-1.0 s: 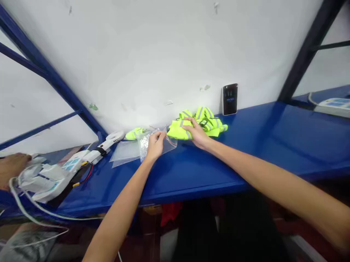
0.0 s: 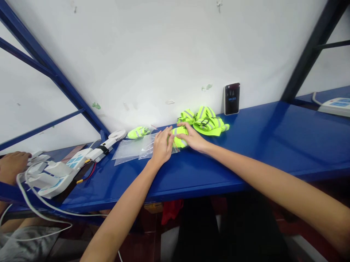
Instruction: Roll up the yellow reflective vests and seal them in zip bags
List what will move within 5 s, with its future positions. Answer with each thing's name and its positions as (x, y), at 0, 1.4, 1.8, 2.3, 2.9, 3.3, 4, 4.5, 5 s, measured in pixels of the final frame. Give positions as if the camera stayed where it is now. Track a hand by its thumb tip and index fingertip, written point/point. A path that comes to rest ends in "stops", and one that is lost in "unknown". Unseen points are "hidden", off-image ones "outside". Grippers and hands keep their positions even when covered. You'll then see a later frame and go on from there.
yellow reflective vest: (180, 137) (178, 138) (180, 139) (179, 141) (179, 141) (171, 139) (167, 152) (171, 159) (174, 162)
clear zip bag: (157, 146) (161, 147) (161, 148) (159, 148) (162, 147) (168, 141) (171, 150) (174, 158) (176, 161)
left hand: (173, 136)/(175, 133) (186, 149)/(174, 128) (185, 149)/(177, 130) (181, 150)/(176, 131) (184, 153)/(178, 131) (189, 145)/(191, 127) (176, 125)/(178, 122) (177, 142)/(174, 147) (182, 143)/(182, 142)
right hand: (178, 134)/(177, 126) (178, 138)/(174, 127) (179, 141)/(176, 121) (178, 142)/(181, 132) (179, 141)/(180, 132) (185, 137)/(183, 133) (181, 129)/(180, 141) (178, 145)/(189, 145) (182, 141)/(184, 146)

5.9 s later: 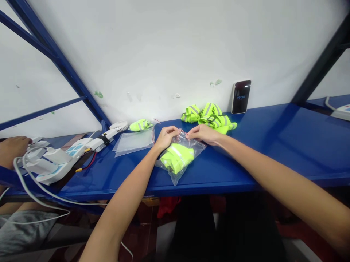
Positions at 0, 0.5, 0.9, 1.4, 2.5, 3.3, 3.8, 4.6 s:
yellow reflective vest: (177, 157) (179, 157) (180, 157) (175, 154) (160, 109) (163, 120) (159, 119) (159, 119)
clear zip bag: (178, 156) (180, 156) (180, 157) (176, 151) (162, 107) (165, 119) (162, 119) (162, 119)
yellow reflective vest: (191, 114) (191, 114) (191, 114) (191, 114) (191, 114) (189, 114) (184, 125) (184, 143)
left hand: (182, 130)/(180, 134) (185, 133)/(185, 136) (186, 135)/(187, 135) (174, 127)/(174, 129) (144, 119)/(150, 123) (170, 122)/(172, 120) (169, 124)/(176, 117) (180, 135)/(183, 131)
right hand: (186, 138)/(187, 138) (186, 138)/(187, 137) (186, 136)/(188, 137) (188, 134)/(196, 134) (179, 98)/(175, 98) (193, 114)/(189, 103) (192, 124)/(183, 123) (190, 141)/(184, 129)

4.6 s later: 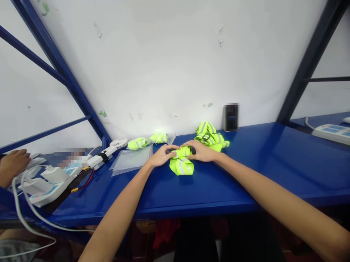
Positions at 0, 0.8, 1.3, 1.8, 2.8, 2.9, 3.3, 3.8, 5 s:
yellow reflective vest: (182, 160) (188, 167) (192, 179) (194, 184) (195, 187) (194, 187) (193, 186) (192, 188) (191, 189)
left hand: (177, 152)/(181, 149) (179, 155)/(182, 140) (173, 143)/(174, 144) unknown
right hand: (187, 158)/(181, 147) (191, 137)/(188, 139) (188, 150)/(186, 133) (186, 142)/(186, 135) (185, 145)/(183, 145) (186, 144)/(183, 145) (184, 146)/(184, 148) (184, 147)/(187, 151) (188, 148)/(185, 139)

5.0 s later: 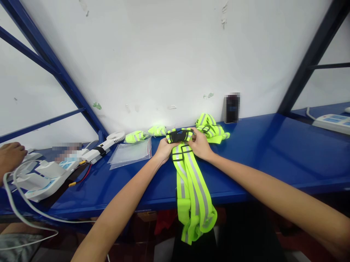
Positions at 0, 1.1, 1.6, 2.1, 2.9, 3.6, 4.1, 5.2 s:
yellow reflective vest: (191, 180) (185, 179) (185, 182) (184, 182) (182, 181) (183, 179) (184, 179) (180, 178)
left hand: (183, 144)/(180, 138) (176, 140)/(178, 136) (182, 137)/(185, 138) (186, 141)/(186, 138) (184, 142)/(183, 138) (178, 140)/(174, 134) (182, 144)/(180, 139) (188, 146)/(189, 146)
right hand: (187, 140)/(184, 131) (181, 139)/(181, 128) (185, 134)/(186, 126) (185, 135)/(185, 126) (188, 136)/(179, 133) (180, 143)/(177, 132) (183, 141)/(180, 135) (187, 134)/(185, 127)

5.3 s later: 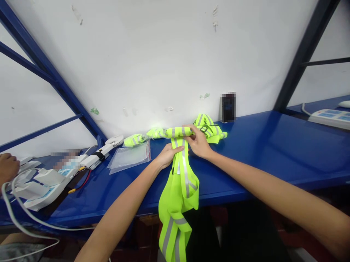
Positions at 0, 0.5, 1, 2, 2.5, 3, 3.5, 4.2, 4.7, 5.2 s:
yellow reflective vest: (179, 180) (173, 180) (178, 176) (179, 168) (176, 166) (176, 158) (178, 153) (179, 151) (178, 150) (176, 152)
left hand: (186, 147)/(186, 147) (181, 146)/(181, 140) (178, 140)/(182, 137) (185, 151)/(185, 145) (181, 148)/(183, 141) (178, 147)/(177, 138) (179, 144)/(177, 137) (182, 147)/(184, 142) stops
right hand: (186, 136)/(181, 127) (181, 145)/(175, 135) (182, 143)/(176, 134) (185, 140)/(179, 130) (190, 142)/(176, 139) (182, 143)/(177, 132) (182, 142)/(178, 133) (184, 139)/(179, 130) (184, 138)/(179, 132) (185, 142)/(177, 132)

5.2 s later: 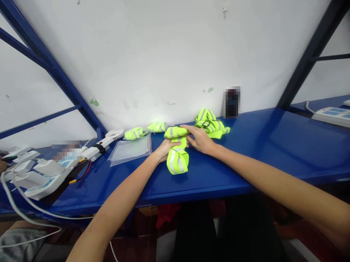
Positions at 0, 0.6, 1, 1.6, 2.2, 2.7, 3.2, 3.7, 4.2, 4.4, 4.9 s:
yellow reflective vest: (177, 146) (178, 146) (177, 138) (184, 131) (182, 137) (182, 141) (185, 140) (189, 142) (190, 139) (190, 139) (192, 136)
clear zip bag: (131, 149) (131, 149) (131, 149) (131, 149) (131, 149) (131, 149) (131, 149) (131, 149) (132, 150) (137, 148) (167, 147)
left hand: (184, 143)/(185, 139) (183, 143)/(184, 136) (170, 133)/(180, 131) (183, 146)/(173, 123) (184, 145)/(179, 128) (187, 145)/(180, 132) (191, 144)/(184, 126) (164, 129)/(164, 128) (151, 139)/(146, 144) (155, 138)/(154, 144) (180, 141)/(181, 148)
right hand: (187, 136)/(179, 126) (182, 138)/(179, 129) (183, 140)/(183, 124) (190, 134)/(186, 118) (191, 142)/(180, 127) (180, 140)/(178, 134) (183, 131)/(182, 134) (187, 128)/(188, 134) (190, 126)/(190, 129) (189, 125)/(191, 129) (192, 123)/(196, 128)

